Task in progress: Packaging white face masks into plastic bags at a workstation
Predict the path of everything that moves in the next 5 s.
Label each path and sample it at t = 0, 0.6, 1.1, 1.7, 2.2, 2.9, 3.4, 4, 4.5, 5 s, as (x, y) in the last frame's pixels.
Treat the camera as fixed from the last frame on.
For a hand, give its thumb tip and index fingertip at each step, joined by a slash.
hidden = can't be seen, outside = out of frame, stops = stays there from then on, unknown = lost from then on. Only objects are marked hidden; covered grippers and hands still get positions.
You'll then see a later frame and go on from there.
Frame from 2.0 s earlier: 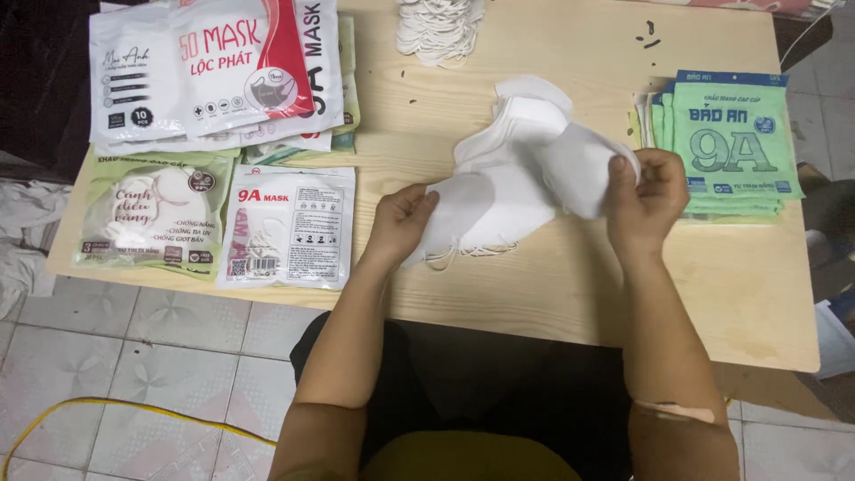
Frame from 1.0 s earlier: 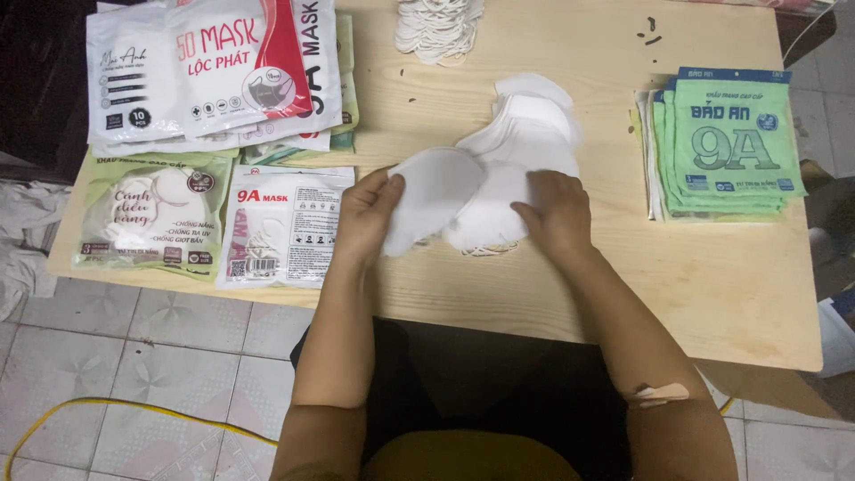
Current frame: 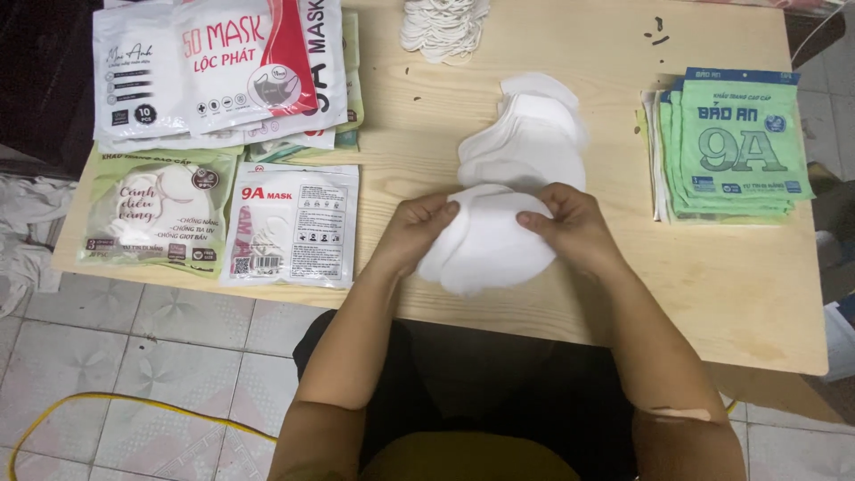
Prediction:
stack of white face masks: (470, 238) (451, 209) (432, 196) (446, 191) (482, 237) (417, 184) (430, 192) (476, 226) (464, 213) (430, 193)
white face mask: (497, 240) (456, 205) (435, 192) hidden hidden hidden hidden hidden hidden hidden
white face mask: hidden hidden (504, 207) (517, 234) (490, 242) (420, 183) (433, 191) hidden hidden hidden
white face mask: hidden hidden hidden hidden hidden (496, 205) (516, 197) (482, 227) (467, 212) (433, 191)
left hand: (459, 204)/(466, 201) (421, 183)/(428, 178) (389, 170)/(395, 161) (417, 180)/(421, 167) (468, 218)/(477, 209) (372, 169)/(374, 156) (390, 172)/(392, 160) (450, 202)/(456, 192) (436, 194)/(438, 179) (395, 175)/(394, 162)
right hand: (524, 216)/(534, 206) (521, 192)/(531, 185) (519, 209)/(537, 165) (548, 206)/(557, 190) (515, 212)/(521, 203) (519, 206)/(535, 171) (558, 175)/(562, 166) (525, 201)/(526, 193) (528, 191)/(527, 187) (525, 206)/(534, 187)

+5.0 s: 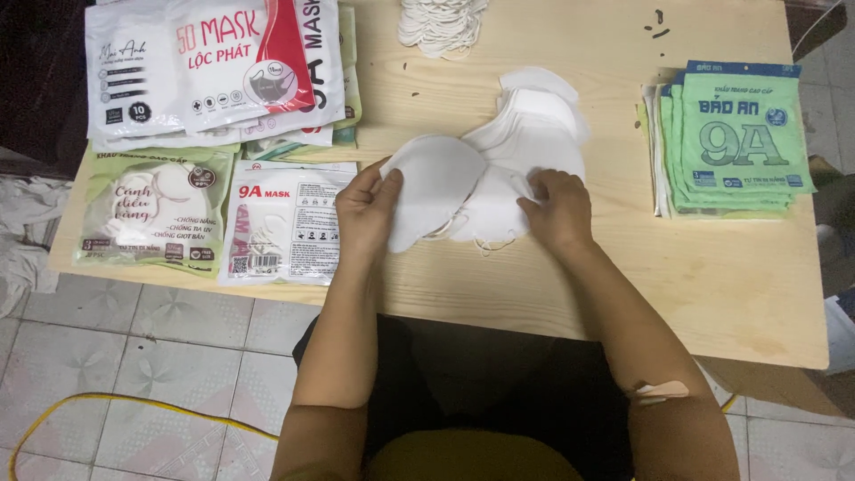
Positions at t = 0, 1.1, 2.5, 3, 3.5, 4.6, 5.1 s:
stack of white face masks: (430, 190) (478, 229) (433, 203) (450, 208) (475, 228) (478, 224) (493, 218)
white face mask: (500, 206) (484, 230) (436, 200) (450, 205) hidden hidden hidden
white face mask: hidden hidden (503, 205) (519, 236) (483, 233) (480, 222) hidden
white face mask: hidden hidden hidden hidden (535, 162) (554, 160) (496, 216)
left hand: (395, 172)/(394, 158) (461, 204)/(464, 192) (399, 178)/(400, 166) (426, 187)/(428, 166) (463, 200)/(466, 183) (454, 199)/(473, 193) (483, 186)/(491, 184)
right hand: (525, 202)/(534, 182) (516, 207)/(508, 192) (517, 196)/(527, 181) (542, 208)/(543, 189) (499, 210)/(504, 199) (601, 154)/(609, 153) (528, 189)/(533, 180)

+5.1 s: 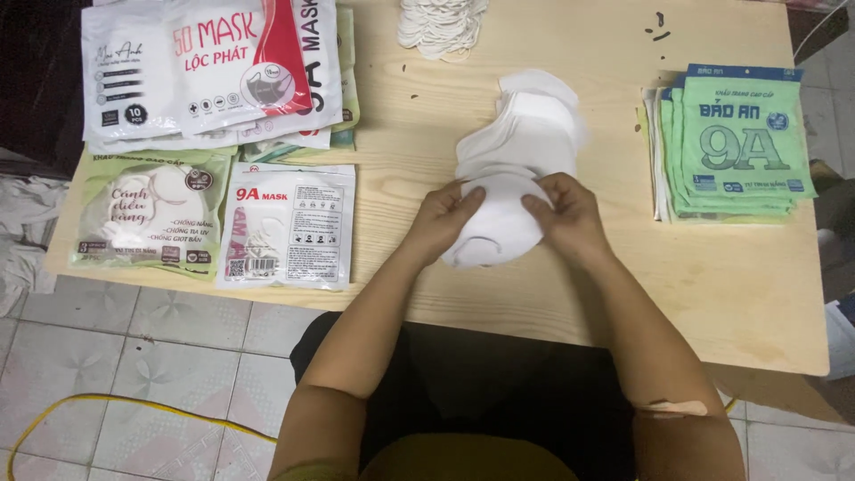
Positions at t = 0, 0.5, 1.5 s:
white face mask: (532, 150) (532, 150) (519, 203)
left hand: (481, 189)/(489, 187) (476, 188)/(481, 186) (459, 184)/(470, 180)
right hand: (527, 192)/(532, 184) (550, 184)/(576, 156) (574, 175)/(583, 173)

